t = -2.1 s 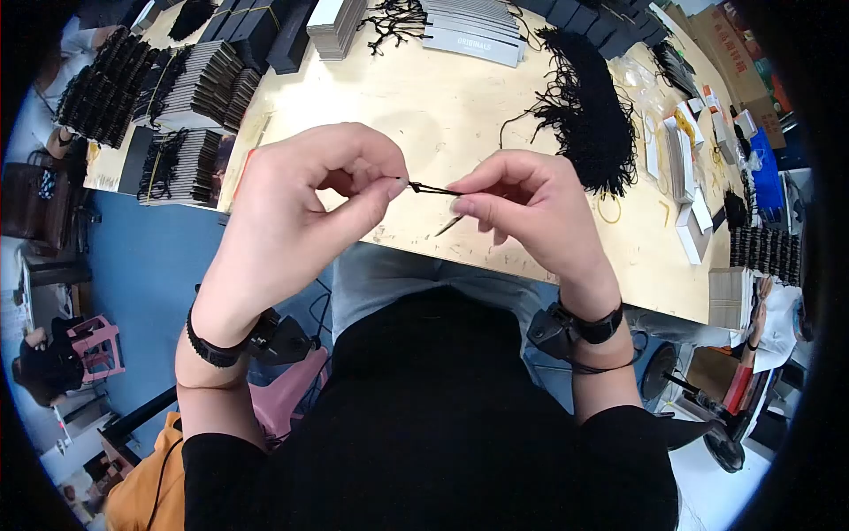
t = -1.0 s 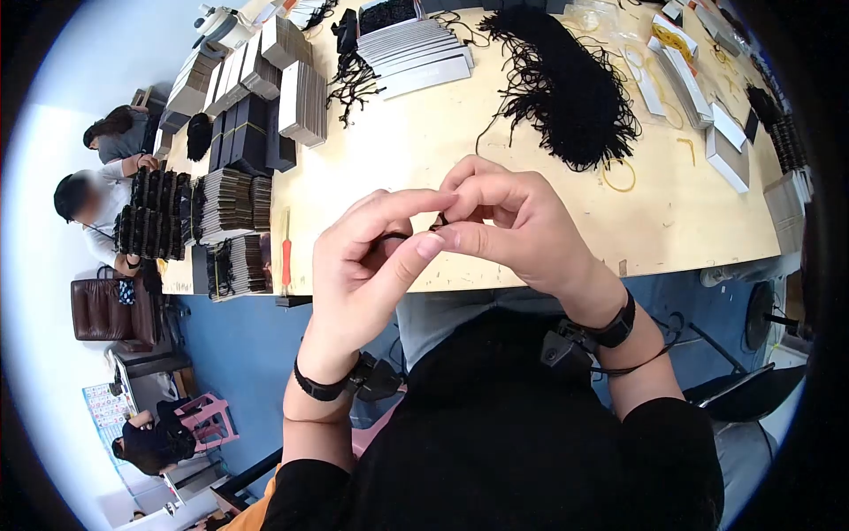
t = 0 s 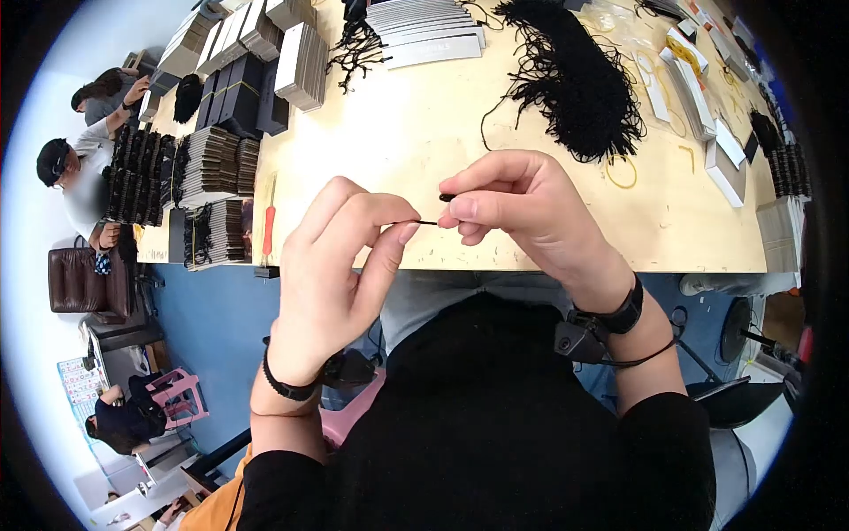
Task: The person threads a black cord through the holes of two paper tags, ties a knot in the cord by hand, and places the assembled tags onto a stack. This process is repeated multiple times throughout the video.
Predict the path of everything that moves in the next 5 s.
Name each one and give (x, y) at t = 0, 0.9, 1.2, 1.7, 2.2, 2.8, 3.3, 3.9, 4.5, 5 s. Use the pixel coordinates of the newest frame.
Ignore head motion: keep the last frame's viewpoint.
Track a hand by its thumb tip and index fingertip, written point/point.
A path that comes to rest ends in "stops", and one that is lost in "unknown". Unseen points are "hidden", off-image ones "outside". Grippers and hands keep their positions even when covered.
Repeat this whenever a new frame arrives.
knotted black cord: (427, 222) (416, 181) (421, 168) (426, 178) (444, 180) (451, 190) (424, 184) (425, 225) (414, 228) (427, 226)
left hand: (405, 229)/(404, 218) (387, 213)/(383, 202) (384, 212)/(384, 198) (398, 212)/(394, 201) (402, 219)/(391, 208) (396, 192)/(394, 182) (374, 197)/(371, 197) (388, 223)/(388, 230) (366, 227)/(367, 234) (376, 233)/(371, 239)
right hand: (467, 204)/(444, 192) (418, 194)/(407, 191) (419, 183)/(416, 172) (424, 204)/(424, 183) (420, 202)/(432, 186) (428, 201)/(433, 183) (435, 187)/(439, 178) (403, 243)/(400, 209) (411, 238)/(414, 217) (419, 236)/(421, 230)

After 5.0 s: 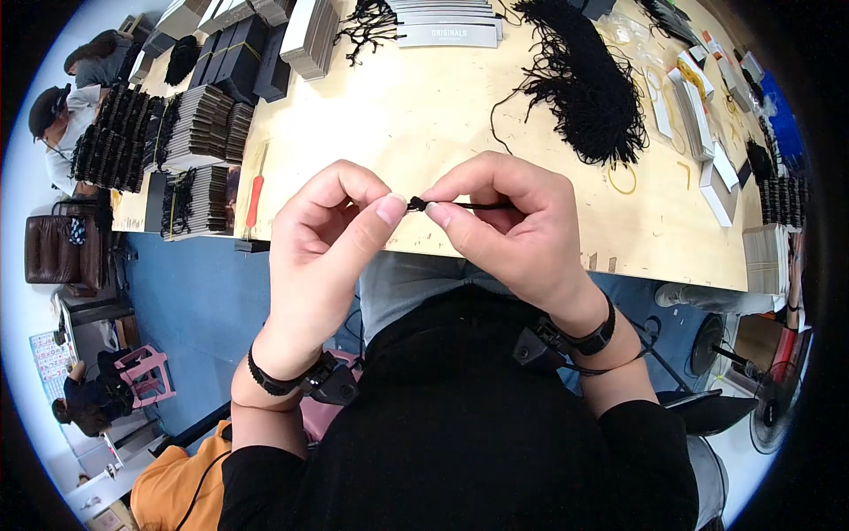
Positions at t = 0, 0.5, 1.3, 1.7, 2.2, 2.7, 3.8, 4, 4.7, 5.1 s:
knotted black cord: (451, 204) (460, 209) (395, 229) (339, 223) (336, 199) (350, 222) (234, 279) (222, 293) (234, 304) (233, 278)
pair of grey paper tags: (296, 29) (296, 29) (296, 29) (296, 29) (296, 29) (296, 29) (296, 29) (296, 21) (264, 295) (259, 254)
left hand: (394, 206)/(388, 212) (427, 233)/(419, 171) (376, 246)/(370, 231) (314, 244)/(307, 233) (304, 244)/(302, 236) (314, 256)/(306, 248) (227, 289)/(246, 292) (218, 302)/(233, 306) (231, 313)/(245, 310) (233, 287)/(244, 285)
right hand: (440, 215)/(443, 208) (449, 216)/(448, 209) (415, 237)/(414, 229) (376, 212)/(384, 204) (419, 146)/(423, 140) (438, 157)/(437, 163) (291, 12)/(315, 16) (295, 16)/(310, 18) (257, 290)/(270, 299) (260, 265)/(274, 271)

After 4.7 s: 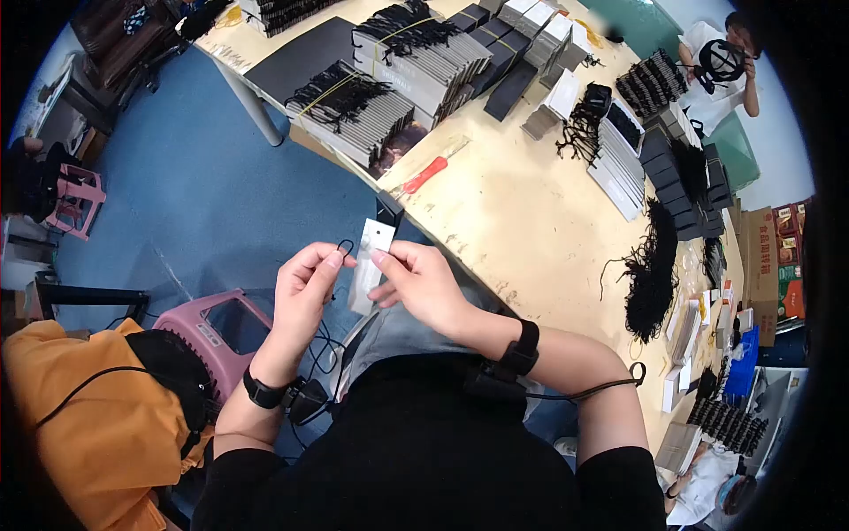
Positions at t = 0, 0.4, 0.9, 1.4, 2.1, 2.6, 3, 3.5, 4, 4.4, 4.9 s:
knotted black cord: (344, 248) (363, 224) (374, 214) (371, 215) (371, 216) (373, 217) (364, 223) (368, 225) (364, 229) stops
pair of grey paper tags: (371, 263) (378, 217) (381, 214) (385, 221) (388, 223) (386, 223) (383, 218) (384, 218) (380, 224) (379, 232) (375, 232)
left hand: (335, 256)/(349, 263) (358, 232)/(366, 239) (365, 216)/(362, 224) (367, 223)/(370, 206) (368, 223)/(372, 210) (369, 227)/(370, 213) (386, 233)/(371, 211) (398, 232)/(376, 214) (389, 238)/(370, 220) (387, 243)/(369, 220) (385, 246)/(365, 225)
right hand: (376, 255)/(371, 269) (376, 229)/(376, 242) (379, 227)/(378, 243) (393, 271)/(401, 231) (398, 269)/(406, 228) (395, 271)/(400, 232) (398, 264)/(404, 230) (400, 269)/(399, 246) (396, 258)/(396, 238) (390, 252)/(382, 244) (395, 251)/(389, 238)

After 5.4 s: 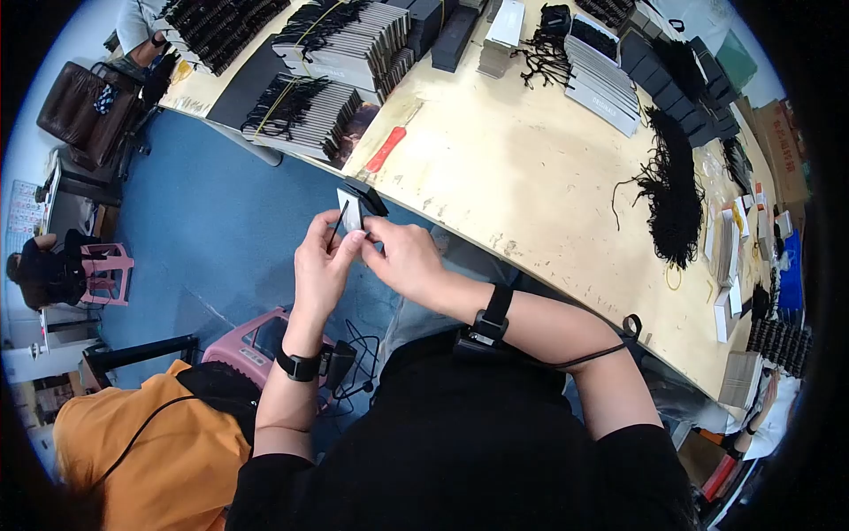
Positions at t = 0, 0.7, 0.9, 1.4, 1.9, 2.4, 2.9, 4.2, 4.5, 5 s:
knotted black cord: (338, 222) (357, 206) (395, 198) (601, 223) (640, 264) (656, 240) (640, 229) (674, 187) (694, 181) (687, 189)
pair of grey paper tags: (352, 215) (351, 232) (389, 235) (660, 260) (659, 270) (687, 247) (698, 243) (744, 236) (752, 219) (739, 225)
left hand: (359, 233)/(343, 224) (340, 223)/(352, 218) (377, 229)/(383, 221) (597, 237)/(599, 233) (619, 249)/(619, 246) (609, 227)/(619, 225) (654, 230)/(656, 221) (659, 198)/(665, 151) (669, 228)/(706, 169) (670, 259)/(672, 165)
right hand: (364, 243)/(365, 230) (360, 203)/(348, 216) (404, 202)/(379, 204) (642, 229)/(630, 227) (693, 256)/(683, 260) (686, 250)/(670, 211) (646, 248)/(655, 206) (703, 211)/(702, 203) (710, 192)/(707, 186) (728, 182)/(719, 173)

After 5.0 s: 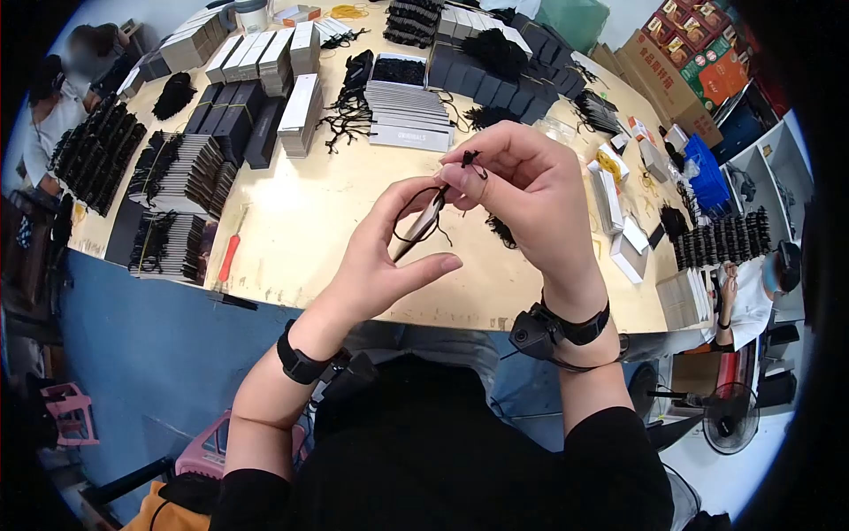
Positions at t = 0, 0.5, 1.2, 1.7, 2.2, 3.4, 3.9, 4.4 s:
knotted black cord: (440, 196) (460, 186) (436, 216) (425, 232) (452, 232) (352, 142) stops
pair of grey paper tags: (419, 228) (403, 225) (392, 245) (405, 252) (439, 278) (404, 143) (414, 143) (414, 143)
black cord: hidden hidden hidden hidden hidden hidden (516, 131) (577, 105)
left hand: (456, 266)/(430, 177) (418, 248)/(403, 189) (390, 267)/(387, 221) (438, 282)/(424, 208) (467, 259)/(466, 275) (348, 115)/(344, 116) (354, 176)/(363, 171) (373, 188)/(386, 181)
right hand: (455, 172)/(452, 166) (495, 162)/(492, 158) (457, 208)/(454, 192) (464, 199)/(454, 200) (433, 166)/(451, 173) (434, 127)/(439, 123) (517, 128)/(524, 131) (599, 72)/(603, 75)

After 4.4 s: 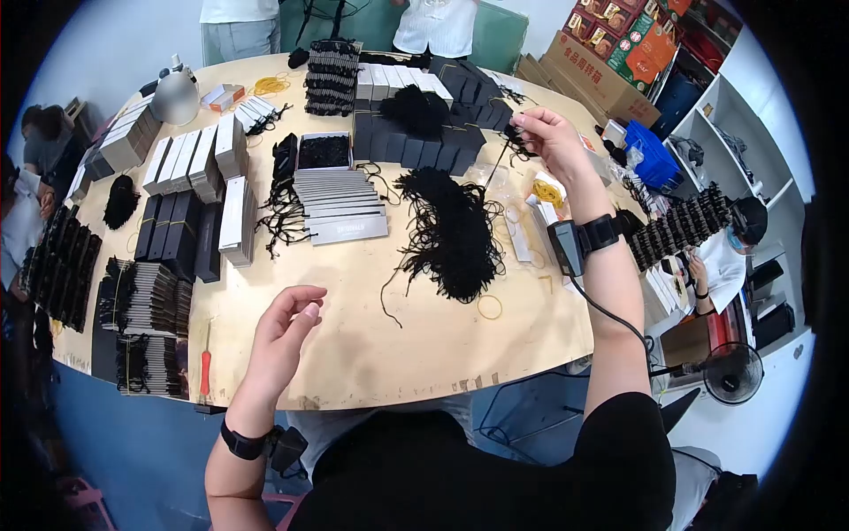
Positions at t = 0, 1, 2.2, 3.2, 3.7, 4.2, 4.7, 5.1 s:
black cord: (499, 159) (403, 270) (283, 316) (276, 306) (294, 303) (297, 315) (298, 325) (333, 354)
small black safety pin: hidden hidden hidden hidden hidden (328, 141) (300, 231) (332, 312)
left hand: (313, 307)/(323, 295) (386, 281)/(379, 275) (238, 323)/(242, 307) (249, 288)/(270, 287) (232, 297)/(247, 291) (231, 291)/(242, 280) (258, 295)/(266, 293) (325, 332)/(324, 331)
right hand: (517, 118)/(522, 119) (446, 262)/(446, 240) (319, 321)/(325, 327) (300, 322)/(304, 319) (323, 154)/(328, 150) (328, 141)/(331, 148) (313, 215)/(307, 216) (349, 308)/(343, 302)

